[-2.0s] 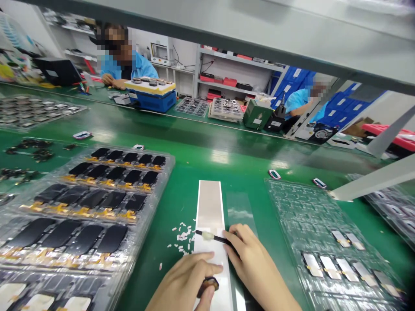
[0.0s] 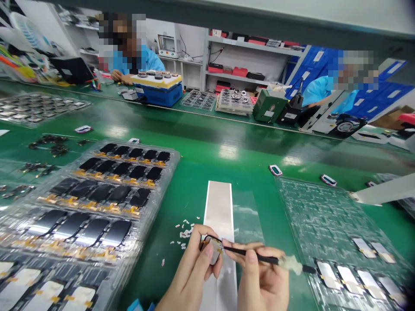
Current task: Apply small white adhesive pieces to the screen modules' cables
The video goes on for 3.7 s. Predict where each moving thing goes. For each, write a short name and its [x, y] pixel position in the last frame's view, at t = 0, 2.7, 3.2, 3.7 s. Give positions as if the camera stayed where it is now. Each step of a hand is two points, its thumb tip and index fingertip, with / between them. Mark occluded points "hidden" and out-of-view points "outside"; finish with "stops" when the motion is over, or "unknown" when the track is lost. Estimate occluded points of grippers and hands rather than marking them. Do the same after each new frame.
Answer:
black tweezers with taped handle: [267, 259] [219, 239] stops
screen module with orange cable: [211, 249] hidden hidden [199, 249]
right hand: [252, 246]/[258, 252] outside unknown

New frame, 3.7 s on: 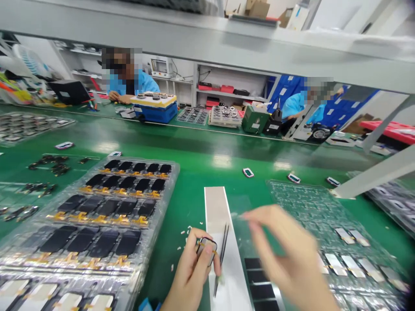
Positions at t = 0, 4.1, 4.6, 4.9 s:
screen module with orange cable: [207, 247] [36, 244] stops
screen module with orange cable: [57, 239] [202, 256] [203, 285] [202, 267]
left hand: [211, 240]/[212, 244] [201, 257]/[195, 261] [202, 286]/[196, 294] [202, 268]/[193, 279]

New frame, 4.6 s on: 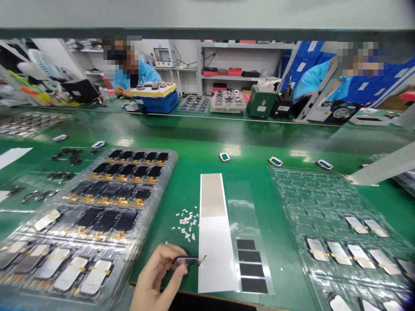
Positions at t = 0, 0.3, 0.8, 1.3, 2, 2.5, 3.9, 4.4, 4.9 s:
black tweezers with taped handle: hidden hidden [236, 265] [236, 252] [243, 241] [212, 268] [231, 227] [231, 233] [232, 234]
screen module with orange cable: [187, 261] [188, 246] [195, 241] [199, 254] [193, 239] [193, 235] [194, 235] [195, 232] [196, 233]
left hand: [185, 262]/[181, 268] [186, 246]/[179, 256] [201, 242]/[194, 245] [204, 258]/[208, 224] [200, 231]/[198, 236] [201, 230]/[203, 236] [198, 235]/[199, 238] [197, 229]/[200, 237] [200, 231]/[200, 235]

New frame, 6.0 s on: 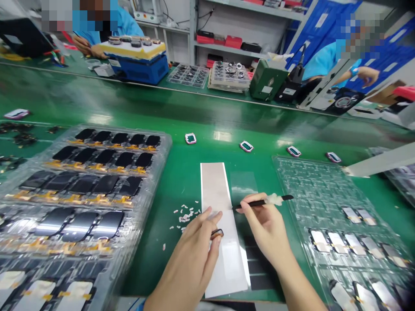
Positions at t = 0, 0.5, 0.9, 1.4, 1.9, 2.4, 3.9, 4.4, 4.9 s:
black tweezers with taped handle: [261, 202] [260, 198] [264, 199] [263, 198] [279, 236] [280, 242] hidden hidden [266, 233]
screen module with orange cable: [216, 234] [228, 234] [227, 234] [226, 234] [217, 224] [219, 225] outside [31, 227] [15, 227]
screen module with orange cable: [59, 219] [59, 219] [59, 219] [59, 219] [59, 219] [59, 219] [59, 219] [59, 219] [49, 250]
small white adhesive piece: hidden hidden hidden [229, 207] [224, 225] [225, 230] hidden hidden hidden
left hand: [217, 237]/[225, 226] [224, 236]/[234, 235] [224, 237]/[232, 238] [225, 235]/[235, 227] [225, 221]/[225, 226] [221, 220]/[224, 221] [9, 220]/[19, 224] [27, 223]/[31, 222] [69, 245]/[97, 202]
right hand: [242, 203]/[241, 205] [245, 197]/[245, 200] [249, 196]/[250, 198] [255, 194]/[254, 198] [257, 229]/[259, 230] [257, 230]/[260, 233] unknown

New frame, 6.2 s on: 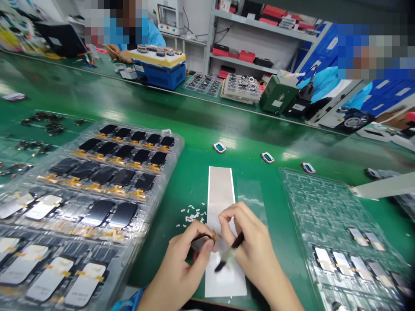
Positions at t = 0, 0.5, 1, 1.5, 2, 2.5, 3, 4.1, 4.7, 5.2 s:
black tweezers with taped handle: [233, 247] [236, 225] [237, 224] [237, 229] [238, 230] [268, 215] [261, 209] [261, 209] [284, 221] [278, 249]
screen module with orange cable: [202, 243] [197, 240] [198, 239] [199, 236] [200, 236] [206, 237] hidden hidden [225, 230] [220, 230]
small white adhesive piece: hidden hidden hidden hidden hidden hidden hidden hidden [242, 214] [222, 232]
left hand: [210, 240]/[211, 247] [204, 234]/[204, 236] [205, 233]/[204, 243] [203, 232]/[204, 236] [202, 230]/[204, 235] [208, 234]/[213, 238] [226, 239]/[237, 233] [224, 238]/[234, 241] [225, 232]/[230, 235] [216, 218]/[216, 220]
right hand: [221, 219]/[220, 226] [210, 226]/[209, 235] [206, 232]/[211, 242] [206, 229]/[208, 238] [207, 230]/[209, 237] [252, 211]/[238, 223] [245, 206]/[243, 208] [245, 206]/[245, 209] [270, 217]/[269, 216] [255, 239]/[260, 240]

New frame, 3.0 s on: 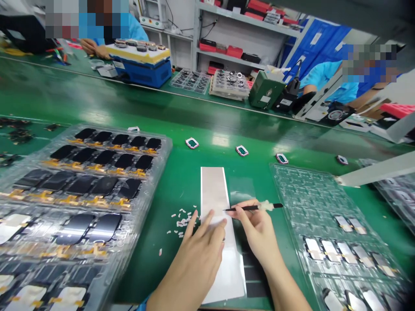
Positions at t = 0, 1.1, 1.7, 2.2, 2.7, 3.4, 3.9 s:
black tweezers with taped handle: [253, 207] [253, 207] [274, 218] [269, 248] stops
small white adhesive piece: hidden hidden [233, 215] [213, 236] stops
left hand: [219, 241]/[230, 233] [217, 240]/[227, 242] [218, 234]/[223, 237] [206, 223]/[207, 224] [208, 223]/[211, 226] [210, 225]/[212, 227] [210, 224]/[213, 229]
right hand: [236, 206]/[236, 208] [237, 206]/[237, 208] [261, 215]/[261, 214] [247, 239]/[251, 240] stops

